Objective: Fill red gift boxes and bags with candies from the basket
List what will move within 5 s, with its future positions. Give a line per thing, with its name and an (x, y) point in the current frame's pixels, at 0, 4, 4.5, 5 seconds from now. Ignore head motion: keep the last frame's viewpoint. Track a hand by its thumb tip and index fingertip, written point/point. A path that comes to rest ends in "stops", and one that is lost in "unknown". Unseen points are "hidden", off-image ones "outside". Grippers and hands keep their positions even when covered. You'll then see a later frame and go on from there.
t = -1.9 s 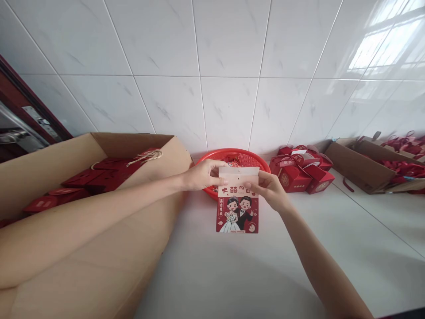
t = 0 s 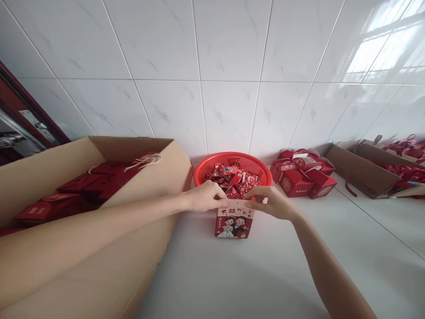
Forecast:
gift bag with cartoon wedding couple: (234, 219) (345, 181) stops
right hand: (245, 203)/(244, 203) (274, 208)/(272, 211) stops

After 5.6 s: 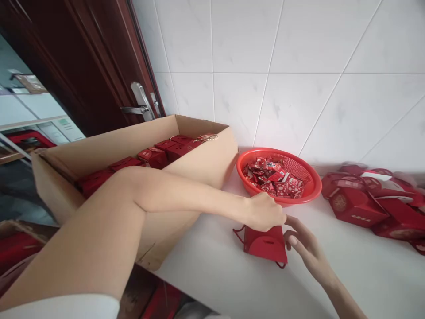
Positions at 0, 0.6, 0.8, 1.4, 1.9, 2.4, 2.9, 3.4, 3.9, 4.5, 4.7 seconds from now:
red gift box with cord handles: (265, 241) (260, 229) (257, 226) (251, 220) (247, 220) (251, 217) (253, 218) (251, 218) (250, 217) stops
left hand: (268, 217)/(272, 221) (253, 200)/(257, 211) (253, 210)/(257, 218) (258, 200)/(254, 206) (250, 205)/(246, 207) (240, 205)/(253, 210) (240, 204)/(256, 201) (238, 198)/(256, 199) (248, 199)/(253, 206) (243, 174)/(247, 180) (244, 180)/(255, 183)
right hand: (289, 232)/(278, 218) (275, 218)/(274, 213) (272, 217)/(269, 221) (263, 232)/(257, 229) (247, 236)/(252, 233) unknown

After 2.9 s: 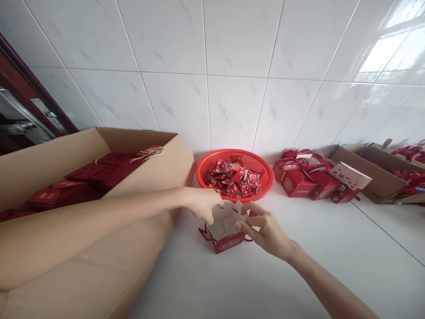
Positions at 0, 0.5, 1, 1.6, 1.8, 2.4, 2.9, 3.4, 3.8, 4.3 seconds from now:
red and gold candy packets: hidden hidden hidden hidden hidden hidden (228, 170) (233, 169) (233, 170) (237, 167)
left hand: (208, 223)/(225, 210) (205, 216)/(225, 208) (216, 214)/(223, 219) (206, 185)/(212, 190) (209, 190)/(220, 189) (219, 194)/(225, 191) (221, 173)/(227, 167) (221, 178)/(229, 161) (229, 172)/(228, 169) (232, 172)/(232, 169)
right hand: (238, 223)/(247, 239) (226, 249)/(231, 227) (240, 180)/(238, 181) (244, 177)/(241, 177) (245, 176)/(241, 176) (241, 178)/(236, 177) (232, 172)/(232, 163) (236, 175)/(239, 160) (238, 174)/(238, 165) (244, 163)/(242, 165)

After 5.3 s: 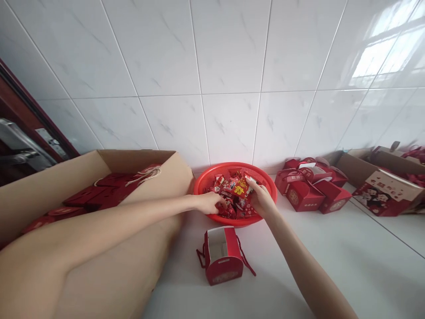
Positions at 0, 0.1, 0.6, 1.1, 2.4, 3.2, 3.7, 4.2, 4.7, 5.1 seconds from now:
red gift box with cord handles: (223, 256) (223, 256) (223, 256) (223, 256) (221, 260) (224, 263) (225, 262) (225, 262) (231, 260) (231, 262)
red and gold candy packets: (240, 188) (240, 188) (245, 188) (246, 198) (245, 220) (231, 243) (223, 245) (220, 241) (230, 244) (224, 248)
left hand: (216, 212)/(229, 212) (218, 213)/(227, 214) (225, 178)/(230, 183) (216, 193)/(231, 182) (202, 255)/(211, 249) (208, 264)/(216, 242) (208, 265)/(218, 243) (208, 266)/(212, 242) (212, 267)/(223, 242) (209, 267)/(218, 244)
right hand: (246, 177)/(244, 180) (246, 178)/(243, 179) (248, 175)/(245, 175) (250, 179)/(246, 183) (235, 211)/(231, 210) (226, 235)/(230, 241) (219, 247)/(215, 246) (217, 246)/(211, 245) (232, 240)/(234, 239) (223, 248)/(220, 248)

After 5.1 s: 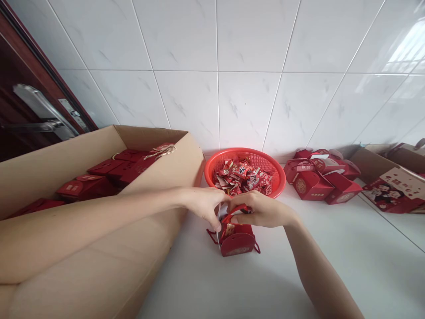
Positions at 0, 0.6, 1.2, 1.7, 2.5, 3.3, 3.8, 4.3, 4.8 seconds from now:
red and gold candy packets: (232, 221) (258, 220) (231, 209) (238, 213) (226, 209) (234, 218) (233, 228) stops
left hand: (219, 234)/(227, 217) (221, 234)/(236, 202) (223, 234)/(226, 216) (221, 232)/(226, 213) (212, 228)/(229, 209) (217, 232)/(233, 208) (223, 239)/(231, 216) (224, 237)/(239, 207) unknown
right hand: (232, 220)/(229, 220) (249, 215)/(256, 219) (227, 208)/(225, 207) (234, 201)/(235, 208) (240, 206)/(234, 202) (239, 212)/(234, 209) (242, 217)/(233, 226) (243, 231)/(239, 226) (243, 240)/(238, 231)

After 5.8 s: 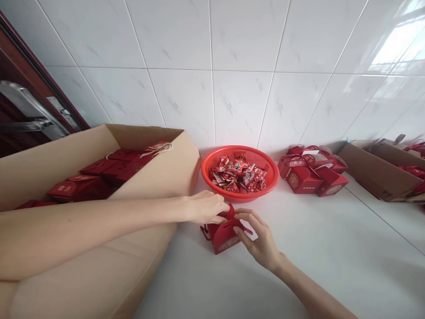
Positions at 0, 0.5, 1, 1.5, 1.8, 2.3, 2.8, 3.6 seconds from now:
red gift box with cord handles: (223, 230) (224, 229) (224, 231) (231, 227) (231, 227) (235, 221) (235, 225) (248, 228)
right hand: (237, 227)/(233, 220) (236, 219)/(236, 206) (241, 213)/(239, 202) (235, 224)/(230, 225) (236, 224)/(232, 227) (234, 206)/(234, 200) (228, 212)/(237, 200) (242, 199)/(247, 195)

